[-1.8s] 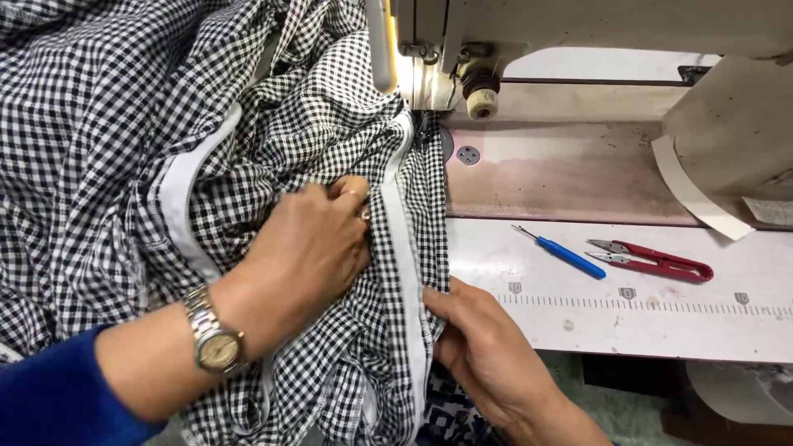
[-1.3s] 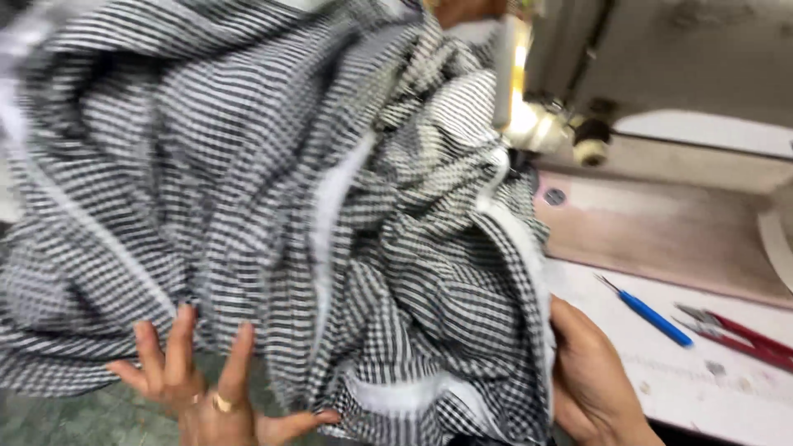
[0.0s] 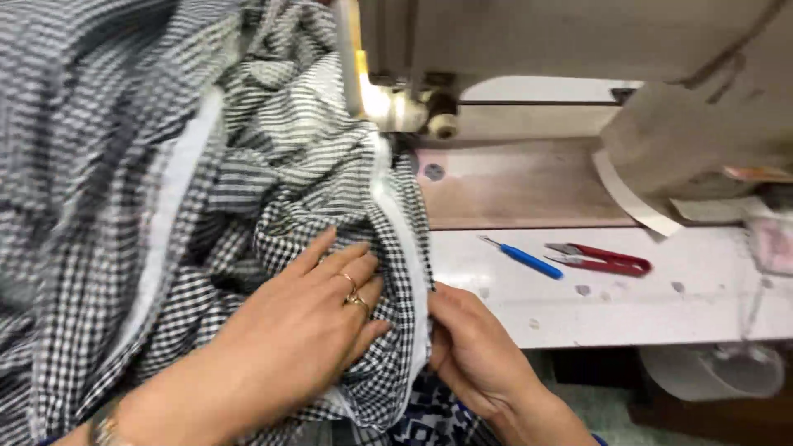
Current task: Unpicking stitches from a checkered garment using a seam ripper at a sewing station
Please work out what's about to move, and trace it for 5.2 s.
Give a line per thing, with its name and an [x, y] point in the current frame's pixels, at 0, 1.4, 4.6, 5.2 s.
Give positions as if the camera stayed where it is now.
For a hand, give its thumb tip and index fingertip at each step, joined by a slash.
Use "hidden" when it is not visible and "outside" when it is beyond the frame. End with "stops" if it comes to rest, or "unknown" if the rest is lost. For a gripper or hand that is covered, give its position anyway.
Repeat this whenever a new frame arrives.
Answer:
black-and-white checkered garment: [211, 204] [229, 155] [371, 189] [271, 149]
left hand: [372, 315]/[359, 315] [308, 210]/[328, 212] [359, 204]/[378, 198] [336, 214]/[354, 204]
right hand: [410, 290]/[395, 307] [399, 267]/[388, 259] outside [411, 257]/[407, 252]

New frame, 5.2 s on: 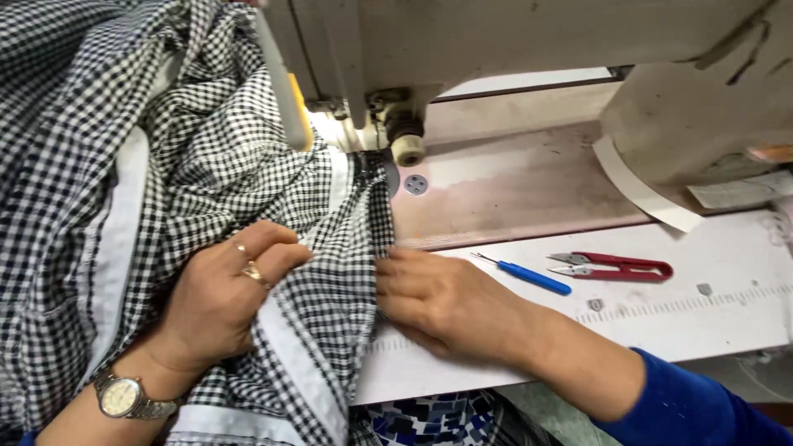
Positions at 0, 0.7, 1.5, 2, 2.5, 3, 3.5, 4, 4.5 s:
black-and-white checkered garment: [192, 211] [195, 215] [274, 211] [247, 207] [178, 214] [187, 204] [204, 200] [200, 194] [179, 193]
left hand: [288, 271]/[310, 254] [292, 292]/[304, 264] [266, 311]/[291, 271] [279, 287]/[302, 262] [352, 277]/[386, 236] [352, 272]/[388, 251] [340, 277]/[385, 253] [332, 300]/[384, 255] [322, 317]/[383, 253]
right hand: [381, 313]/[378, 305] [376, 276]/[383, 264] [598, 275]/[588, 280] [525, 331]/[513, 290] [393, 330]/[413, 333] [388, 332]/[413, 336] [386, 327]/[406, 330] [389, 327]/[396, 330] [395, 157]/[426, 160]

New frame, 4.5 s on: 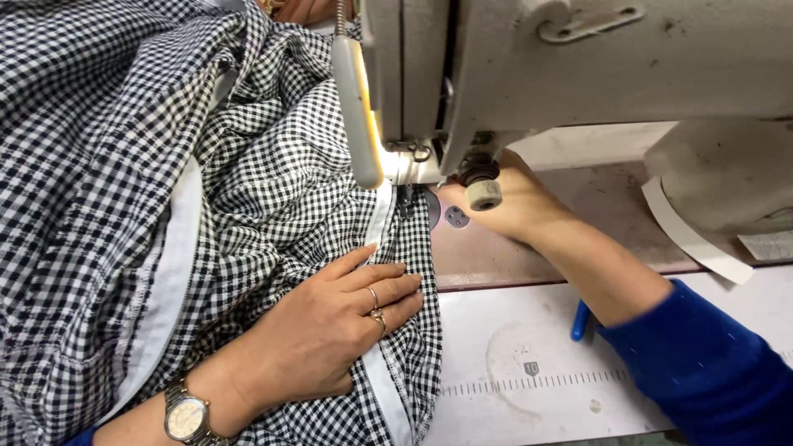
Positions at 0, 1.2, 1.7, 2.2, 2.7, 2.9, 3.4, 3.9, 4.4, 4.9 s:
black-and-white checkered garment: [211, 223] [225, 229] [220, 239] [198, 290] [203, 281] [214, 271] [224, 269] [233, 272] [239, 266] [245, 264]
blue seam ripper: [580, 320] [560, 303] [558, 326] [574, 306] stops
left hand: [352, 364]/[425, 301] [349, 355]/[422, 293] [350, 350]/[420, 300] [358, 340]/[371, 351] [348, 389]/[422, 315] [348, 379]/[427, 312] [348, 375]/[431, 323] [418, 338]/[420, 335] [419, 332]/[428, 318] [424, 336]/[432, 322]
right hand: [434, 192]/[467, 198] [442, 179]/[441, 165] [461, 213]/[464, 208] [475, 374]/[443, 354] [471, 391]/[477, 401] [471, 387]/[481, 400] [464, 384]/[474, 393] [464, 374]/[445, 371] [468, 386]/[493, 396] [468, 384]/[492, 394]

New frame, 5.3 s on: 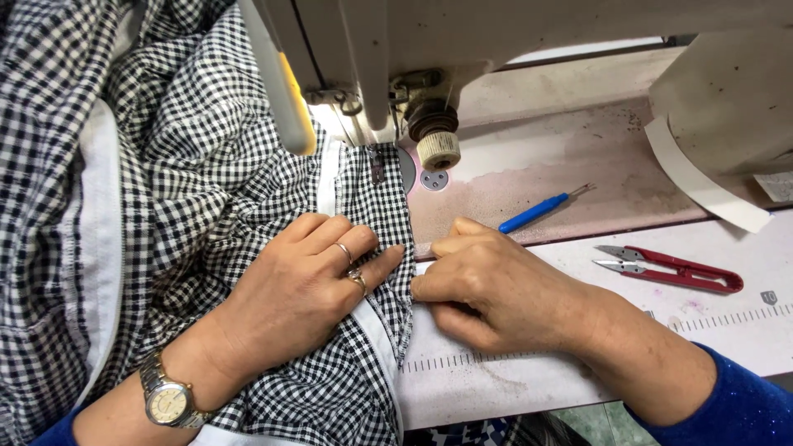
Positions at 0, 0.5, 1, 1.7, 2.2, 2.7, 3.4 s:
black-and-white checkered garment: [186, 211] [158, 198] [175, 206] [151, 228] [96, 306] [9, 371] outside
left hand: [376, 266]/[401, 248] [334, 290]/[398, 254] [331, 302]/[391, 254] [331, 291]/[392, 253] [310, 399]/[331, 365] outside outside
right hand: [438, 305]/[460, 310] [436, 128]/[414, 135] [444, 107]/[436, 106] [470, 173]/[474, 163] [462, 311]/[453, 309] [450, 325]/[436, 324] [291, 436]/[279, 432]

